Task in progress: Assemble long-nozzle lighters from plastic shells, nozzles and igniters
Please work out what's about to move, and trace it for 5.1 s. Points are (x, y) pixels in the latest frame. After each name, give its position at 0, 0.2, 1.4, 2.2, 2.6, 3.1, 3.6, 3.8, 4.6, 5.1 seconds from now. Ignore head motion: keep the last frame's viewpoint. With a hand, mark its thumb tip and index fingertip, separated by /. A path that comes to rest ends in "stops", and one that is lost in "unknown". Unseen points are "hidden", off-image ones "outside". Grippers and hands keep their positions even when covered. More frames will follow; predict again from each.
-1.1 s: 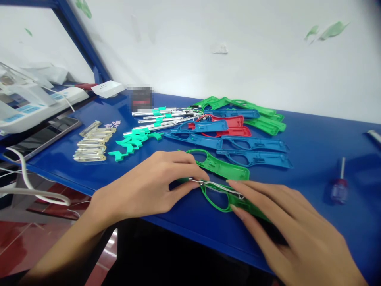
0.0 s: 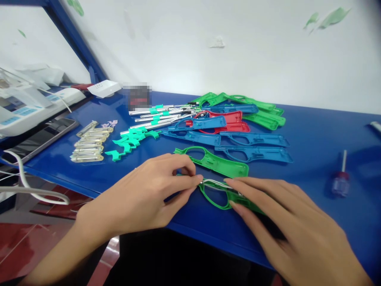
silver nozzle with wired igniter: (201, 182) (200, 181) (192, 182) (192, 181) (195, 182) (192, 181) (189, 185) (188, 186) (188, 181) (190, 181)
left hand: (194, 185)/(202, 189) (193, 188)/(202, 188) (185, 184)/(200, 177) (186, 190)/(195, 187) (189, 187)/(196, 188) (185, 187)/(199, 179) (198, 191)/(202, 186) (202, 188)/(200, 193) (199, 183)/(204, 184) (200, 184)/(207, 183)
right hand: (240, 207)/(227, 187) (240, 206)/(227, 187) (242, 212)/(228, 190) (242, 213)/(224, 192) (244, 216)/(221, 191) (239, 213)/(220, 188) (240, 239)/(229, 193) (241, 252)/(231, 197) (258, 214)/(233, 199) (256, 214)/(232, 198)

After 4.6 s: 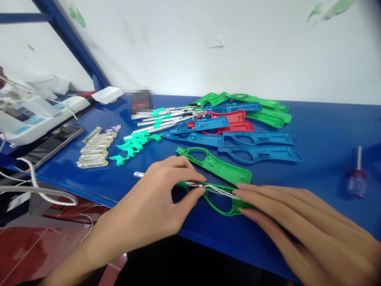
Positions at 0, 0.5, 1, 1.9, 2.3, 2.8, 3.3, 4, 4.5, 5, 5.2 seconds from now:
left hand: (203, 186)/(208, 187) (204, 187)/(211, 186) (201, 187)/(210, 188) (216, 190)/(224, 193) (217, 190)/(228, 190) (212, 185)/(224, 188) (214, 186)/(223, 189) stops
right hand: (267, 218)/(239, 202) (265, 218)/(238, 201) (264, 223)/(236, 203) (275, 210)/(243, 196) (267, 203)/(241, 197) (263, 201)/(241, 197) (262, 203)/(240, 200) (267, 192)/(254, 187) (265, 200)/(251, 195) (265, 201)/(249, 197) (262, 201)/(247, 190)

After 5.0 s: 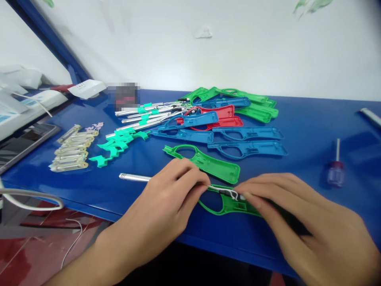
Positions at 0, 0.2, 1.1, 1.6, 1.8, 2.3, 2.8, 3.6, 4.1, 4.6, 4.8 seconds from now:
left hand: (203, 184)/(209, 189) (203, 185)/(209, 190) (203, 186)/(209, 193) (200, 195)/(215, 190) (200, 196)/(214, 193) (206, 188)/(215, 191) (205, 187)/(213, 191) (209, 193)/(215, 193) (205, 194)/(216, 195) (204, 192)/(217, 190) (205, 194)/(216, 190)
right hand: (253, 197)/(237, 194) (249, 197)/(235, 187) (247, 210)/(239, 199) (253, 207)/(237, 206) (256, 207)/(239, 209) (252, 206)/(240, 200) (248, 207)/(234, 201) (250, 206)/(237, 200) (253, 203)/(236, 190) (253, 183)/(238, 188) (250, 178)/(236, 189)

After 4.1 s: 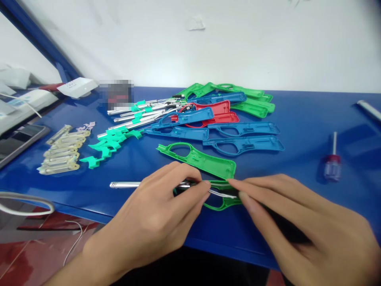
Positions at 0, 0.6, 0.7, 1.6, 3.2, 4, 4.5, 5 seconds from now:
left hand: (199, 192)/(211, 193) (198, 191)/(211, 187) (199, 192)/(210, 188) (197, 194)/(207, 200) (201, 193)/(208, 188) (200, 192)/(206, 192) stops
right hand: (249, 200)/(231, 187) (248, 179)/(233, 185) (245, 174)/(232, 186) (274, 185)/(237, 184) unknown

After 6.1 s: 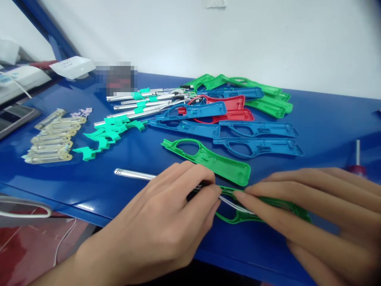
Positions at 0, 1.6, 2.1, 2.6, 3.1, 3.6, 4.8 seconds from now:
silver nozzle with wired igniter: (196, 187) (195, 189) (195, 188) (197, 187) (197, 187) (188, 184) (190, 186)
left hand: (212, 202)/(218, 206) (211, 203)/(225, 204) (207, 202)/(229, 199) (206, 200)/(231, 198) (209, 199)/(235, 194) (215, 198)/(225, 190) (214, 198)/(227, 191)

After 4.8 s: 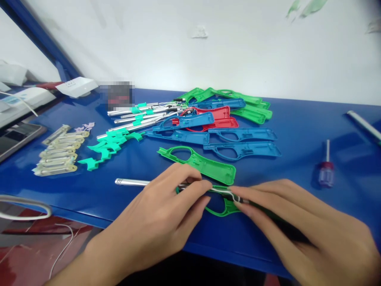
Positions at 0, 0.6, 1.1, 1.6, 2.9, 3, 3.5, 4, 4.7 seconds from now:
silver nozzle with wired igniter: (182, 187) (182, 186) (182, 185) (182, 186) (185, 188) (186, 189) (187, 189) (187, 188) (190, 187)
left hand: (203, 196)/(214, 189) (202, 195)/(210, 196) (204, 195)/(212, 193) (204, 196)/(212, 193) (198, 198)/(225, 187) (196, 197)/(228, 190) (199, 197)/(227, 190) (200, 198)/(224, 189) (208, 213)/(221, 209)
right hand: (249, 203)/(231, 196) (265, 208)/(245, 209) (262, 205)/(245, 207) (263, 208)/(243, 208) (267, 250)/(241, 206) (263, 246)/(241, 206) (269, 235)/(239, 206) (261, 231)/(237, 221) (269, 223)/(239, 205)

